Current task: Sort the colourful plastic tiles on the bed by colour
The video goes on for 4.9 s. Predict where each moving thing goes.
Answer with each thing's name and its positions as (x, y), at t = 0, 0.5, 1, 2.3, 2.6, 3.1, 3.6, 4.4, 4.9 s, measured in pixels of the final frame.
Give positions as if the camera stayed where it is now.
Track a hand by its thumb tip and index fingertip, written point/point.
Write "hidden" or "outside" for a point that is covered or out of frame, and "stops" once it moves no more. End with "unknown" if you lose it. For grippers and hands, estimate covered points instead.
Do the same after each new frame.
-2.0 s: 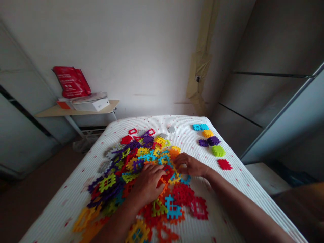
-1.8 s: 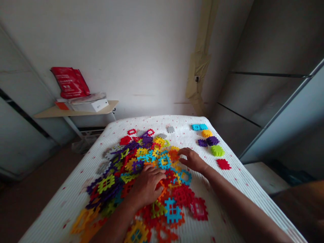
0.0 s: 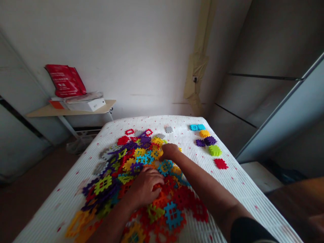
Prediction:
yellow plastic tile: hidden (164, 148) (186, 146) (179, 145) (194, 127) (204, 131) stops
right hand: (159, 162)/(163, 152) (165, 149)/(163, 146) (189, 143)/(186, 142) (180, 150)/(180, 142) (196, 134)/(192, 124) (207, 135)/(202, 126) (207, 135)/(202, 127) (207, 134)/(201, 126) (166, 135)/(165, 132)

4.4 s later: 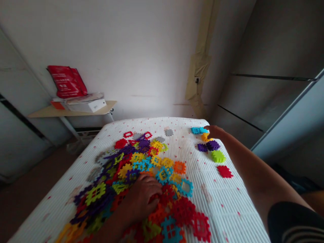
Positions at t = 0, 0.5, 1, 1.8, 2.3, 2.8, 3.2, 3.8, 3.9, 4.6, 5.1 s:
grey square tile: (159, 140) (159, 140) (161, 138) (180, 131) (169, 131) stops
right hand: (209, 138)/(203, 129) (166, 138)/(165, 135) (161, 142)/(162, 136) (182, 136)/(179, 127) (173, 134)/(168, 126) (172, 135)/(168, 127) (170, 135)/(167, 128) (170, 137)/(166, 128) (171, 136)/(167, 127) (138, 144)/(141, 140) (138, 139)/(145, 135)

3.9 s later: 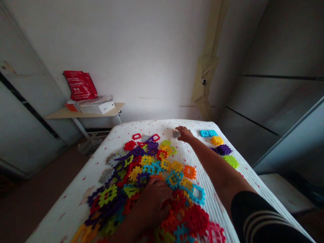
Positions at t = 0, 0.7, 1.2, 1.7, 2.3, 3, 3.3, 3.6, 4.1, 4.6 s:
purple square tile: (153, 145) (150, 143) (151, 140) (190, 151) (192, 157) (220, 144) (225, 145) (223, 146) (225, 147) (225, 148)
left hand: (169, 207)/(174, 204) (168, 207)/(173, 203) (165, 205)/(172, 203) (168, 204)/(174, 205) (168, 205)/(175, 203) (166, 203)/(174, 201) (167, 203)/(174, 199) (168, 204)/(174, 201) (169, 205)/(174, 204) (155, 189)/(167, 189)
right hand: (179, 139)/(175, 129) (147, 146)/(150, 142) (147, 142)/(153, 137) (190, 156)/(190, 145) (192, 161)/(195, 151) (222, 149)/(217, 133) (230, 150)/(222, 134) (230, 150)/(221, 136) (230, 150)/(221, 138) (195, 170)/(190, 160)

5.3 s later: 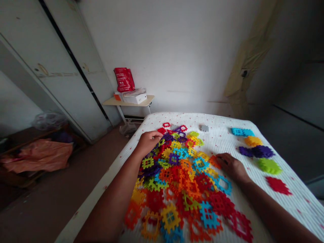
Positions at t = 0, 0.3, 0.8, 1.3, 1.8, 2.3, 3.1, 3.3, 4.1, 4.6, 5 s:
purple window tile: hidden (168, 138) (169, 135) (168, 133) (196, 147) (209, 154) hidden hidden hidden (265, 150) (265, 150)
purple open frame tile: hidden hidden hidden hidden hidden hidden hidden hidden hidden (152, 169) (161, 161)
left hand: (160, 137)/(163, 136) (168, 142)/(168, 136) (169, 139)/(168, 136) (167, 134)/(168, 129) (196, 148)/(194, 133) (205, 152)/(198, 134) (165, 157)/(167, 154) (164, 157)/(165, 154) (151, 164)/(153, 159) (152, 172)/(154, 170) (160, 162)/(159, 160)
right hand: (218, 159)/(215, 158) (217, 160)/(215, 158) (218, 159)/(214, 158) (218, 159)/(214, 159) (207, 158)/(207, 145) (212, 160)/(206, 147) (249, 156)/(240, 142) (249, 156)/(239, 142) unknown

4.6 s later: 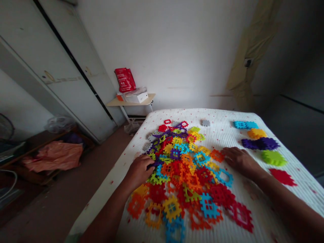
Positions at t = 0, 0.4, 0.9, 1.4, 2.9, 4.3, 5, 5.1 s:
purple open frame tile: (153, 164) (161, 157) (190, 155) (201, 161) hidden (229, 137) (233, 140) (233, 140)
left hand: (153, 167)/(155, 165) (160, 157)/(160, 156) (187, 155)/(186, 154) (199, 161)/(197, 159) (198, 160)/(195, 159) (198, 161)/(196, 160) stops
right hand: (226, 157)/(221, 154) (224, 156)/(221, 153) (219, 157)/(215, 150) (204, 165)/(197, 153) unknown

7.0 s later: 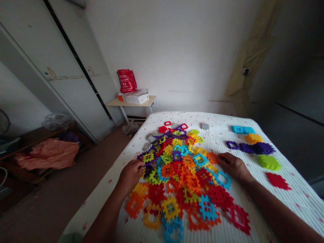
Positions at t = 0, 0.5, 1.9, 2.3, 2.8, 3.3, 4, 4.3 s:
purple lattice tile: (145, 169) (152, 160) (234, 142) stops
purple window tile: hidden hidden hidden hidden hidden hidden (149, 156) (170, 154)
left hand: (142, 167)/(146, 166) (148, 158)/(148, 154) (181, 159)/(177, 151) (180, 159)/(177, 152) (179, 159)/(179, 152) (154, 149)/(156, 146) (146, 155)/(148, 155) (166, 153)/(164, 152)
right hand: (220, 160)/(217, 158) (218, 159)/(216, 158) (234, 147)/(229, 136) (235, 148)/(229, 137) unknown

